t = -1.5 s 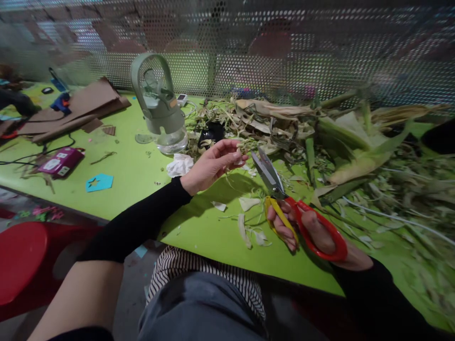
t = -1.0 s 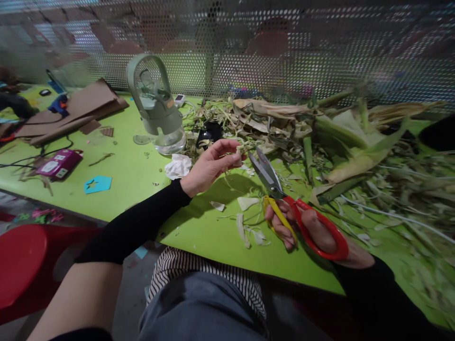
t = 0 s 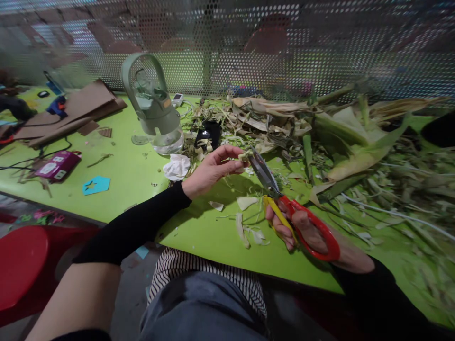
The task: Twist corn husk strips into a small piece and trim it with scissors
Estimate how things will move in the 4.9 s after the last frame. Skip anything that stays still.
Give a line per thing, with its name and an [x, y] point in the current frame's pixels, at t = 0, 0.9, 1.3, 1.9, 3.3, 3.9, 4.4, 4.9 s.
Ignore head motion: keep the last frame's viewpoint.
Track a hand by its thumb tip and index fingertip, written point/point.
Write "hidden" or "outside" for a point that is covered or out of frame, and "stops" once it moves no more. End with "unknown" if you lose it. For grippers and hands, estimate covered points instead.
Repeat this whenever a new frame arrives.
scissors with red and yellow handles: [281, 199] [286, 198] [277, 202] hidden [298, 183] [292, 180] stops
small twisted corn husk piece: [243, 157] [238, 159] [240, 155] [240, 157] [234, 159] [242, 164] [257, 174] [257, 179]
left hand: [244, 163]/[240, 155] [240, 157]/[238, 151] [241, 158]/[240, 151] [245, 162]/[243, 155] [233, 155]/[234, 152] [242, 160]/[243, 155] [252, 175]/[252, 170] [256, 178]/[255, 174]
right hand: [300, 211]/[267, 218] [312, 214]/[272, 216] [302, 218]/[269, 221] unknown

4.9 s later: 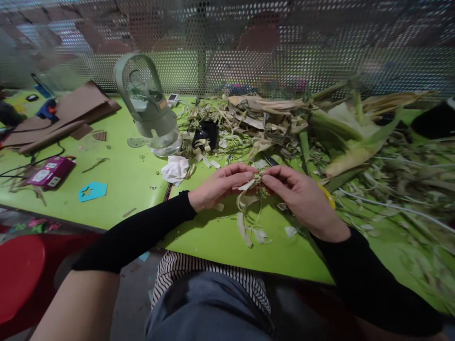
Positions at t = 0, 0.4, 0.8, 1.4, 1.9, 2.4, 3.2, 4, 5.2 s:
left hand: [256, 177]/[255, 174] [258, 183]/[252, 174] [259, 185]/[252, 179] [253, 177]/[249, 174] [252, 172]/[251, 168] [242, 161]/[249, 163] [253, 169]/[250, 170] [251, 173]/[245, 175] [257, 173]/[247, 179]

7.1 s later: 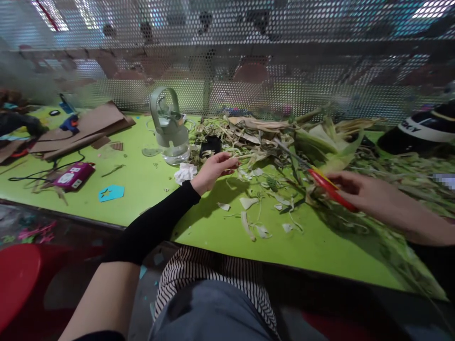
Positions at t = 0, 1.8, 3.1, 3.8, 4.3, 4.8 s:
scissors with red and yellow handles: [313, 171] hidden [274, 187] [281, 194] [285, 187] [275, 173]
small twisted corn husk piece: [237, 163] [233, 162] [240, 166] [242, 170] [243, 175] [249, 184]
left hand: [238, 159]/[232, 160] [236, 158]/[227, 157] [243, 162]/[233, 161] [241, 166]/[240, 168] [242, 168]/[239, 171] [244, 180]/[243, 181]

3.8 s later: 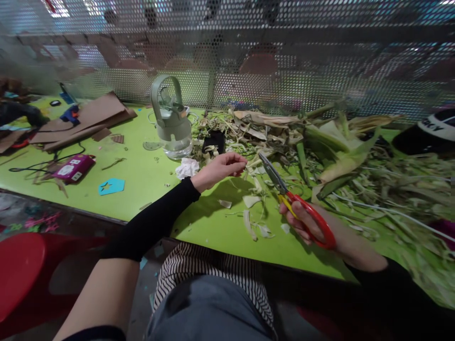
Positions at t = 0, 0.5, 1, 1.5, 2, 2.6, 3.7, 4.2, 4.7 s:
scissors with red and yellow handles: [288, 194] [292, 186] [282, 171] [280, 175] [295, 174] [272, 179] [269, 183] stops
small twisted corn husk piece: [246, 167] [247, 172] [253, 182] [259, 185] [259, 183] [229, 146] [237, 147] stops
left hand: [245, 163]/[244, 164] [246, 165]/[244, 168] [248, 177]/[246, 178] [258, 177]/[252, 179] [259, 188]/[254, 179] [235, 148]/[230, 145] [238, 149]/[233, 147] [239, 152]/[236, 148] [239, 152]/[236, 149]
right hand: [288, 199]/[285, 213] [283, 192]/[281, 202] [256, 179]/[270, 182] [258, 183]/[266, 187] [261, 182]/[274, 184] [266, 185]/[262, 194] [274, 186]/[261, 198] stops

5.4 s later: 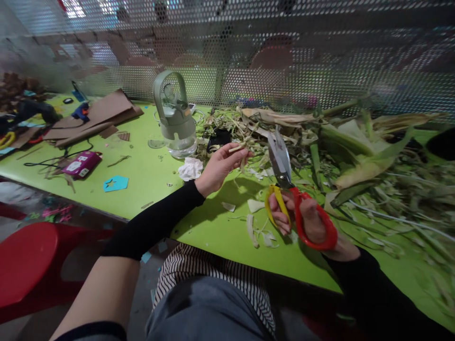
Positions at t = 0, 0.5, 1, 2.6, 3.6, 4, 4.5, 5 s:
scissors with red and yellow handles: [287, 187] [278, 192] [269, 197] hidden [277, 190] stops
small twisted corn husk piece: [242, 150] [244, 151] [246, 153] [249, 150] stops

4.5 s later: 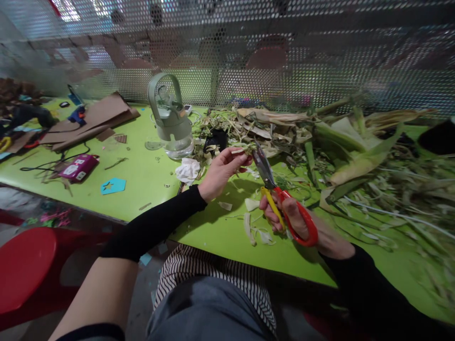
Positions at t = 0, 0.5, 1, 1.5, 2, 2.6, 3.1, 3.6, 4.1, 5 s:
small twisted corn husk piece: [246, 152] [246, 150] [246, 151] [244, 152] [238, 152] [252, 165] [262, 172] [260, 169] [259, 174] [256, 170]
left hand: [245, 156]/[243, 153] [245, 156]/[242, 153] [246, 157]/[243, 155] [244, 155]/[241, 153] [239, 151]/[235, 147] [257, 167]/[253, 163] [264, 177]/[258, 174] [259, 172]/[253, 167] [263, 175]/[254, 173] [247, 172]/[251, 165]
right hand: [290, 200]/[262, 208] [285, 199]/[260, 209] [267, 196]/[266, 212] [274, 190]/[269, 207] [288, 191]/[269, 205] [272, 170]/[271, 165] [263, 169]/[267, 177] [261, 170]/[261, 176] [259, 172]/[262, 184] [271, 159]/[268, 167]

